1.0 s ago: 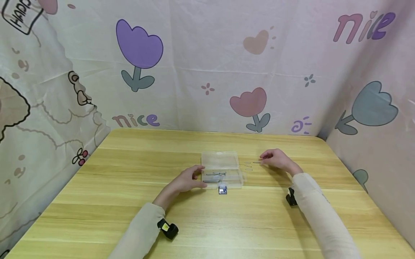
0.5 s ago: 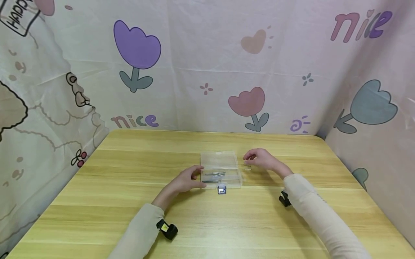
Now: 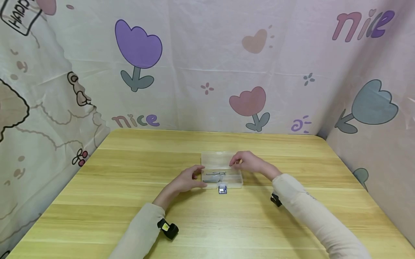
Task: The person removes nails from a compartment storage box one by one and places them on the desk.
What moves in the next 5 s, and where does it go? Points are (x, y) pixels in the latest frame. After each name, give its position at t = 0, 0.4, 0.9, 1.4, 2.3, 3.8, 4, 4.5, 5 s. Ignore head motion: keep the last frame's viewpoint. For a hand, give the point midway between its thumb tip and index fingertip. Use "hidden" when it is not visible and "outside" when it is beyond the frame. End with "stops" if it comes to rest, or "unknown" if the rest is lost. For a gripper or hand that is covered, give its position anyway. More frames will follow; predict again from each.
silver nail: hidden hidden hidden hidden (218, 173) (220, 164) (221, 163) (238, 159) (255, 159)
right hand: (228, 168) (222, 172) (219, 174) (219, 176) (219, 176) (220, 166) (222, 165) (239, 161) (255, 160)

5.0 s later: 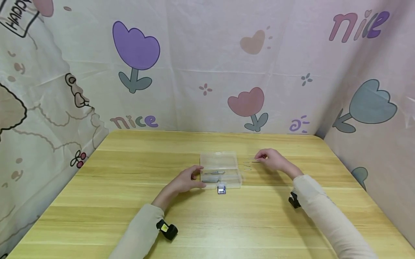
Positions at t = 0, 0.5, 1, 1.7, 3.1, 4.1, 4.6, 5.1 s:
silver nail: (254, 159) (262, 164) stops
right hand: (254, 161) (261, 166) (260, 167) (259, 167) (261, 165) (232, 168) (222, 170) (216, 175)

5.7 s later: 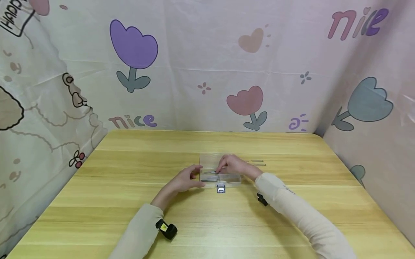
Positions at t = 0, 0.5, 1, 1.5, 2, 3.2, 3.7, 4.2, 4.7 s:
silver nail: hidden (214, 173) (214, 172) (217, 165) (234, 149) (261, 168) stops
right hand: (214, 175) (214, 175) (213, 175) (216, 167) (233, 151) (261, 170) stops

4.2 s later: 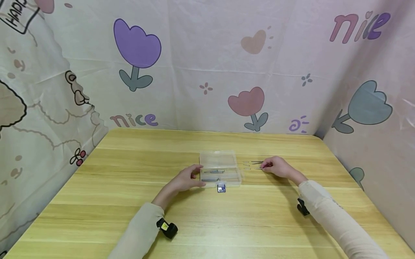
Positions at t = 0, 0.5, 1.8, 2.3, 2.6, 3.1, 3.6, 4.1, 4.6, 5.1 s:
silver nail: hidden hidden hidden hidden hidden hidden hidden (216, 171) (217, 171) (230, 154)
right hand: (259, 170) (259, 170) (242, 165) (227, 168) (220, 171) (217, 173) (217, 174) (217, 175) (217, 174) (228, 157)

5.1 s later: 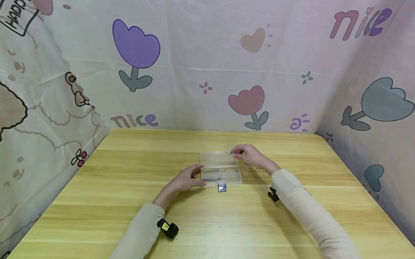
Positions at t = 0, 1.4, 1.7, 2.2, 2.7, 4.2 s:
silver nail: (230, 153) (272, 158) (274, 160) (275, 161) (275, 161) hidden
right hand: (229, 156) (274, 159) (275, 161) (274, 162) (274, 163) (242, 159)

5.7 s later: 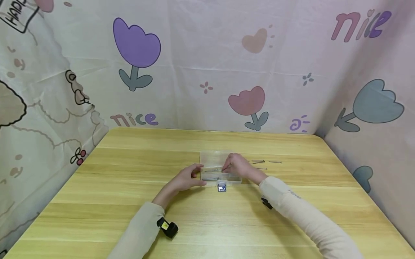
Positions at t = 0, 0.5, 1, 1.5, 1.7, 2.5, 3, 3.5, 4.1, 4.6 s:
silver nail: (219, 170) (219, 171) (219, 171) (219, 171) (220, 167) (240, 157) (259, 159) (272, 164) (278, 166) (277, 166)
right hand: (219, 174) (220, 174) (219, 174) (219, 173) (220, 171) (239, 159) (259, 161) (272, 166) (278, 167) (277, 167)

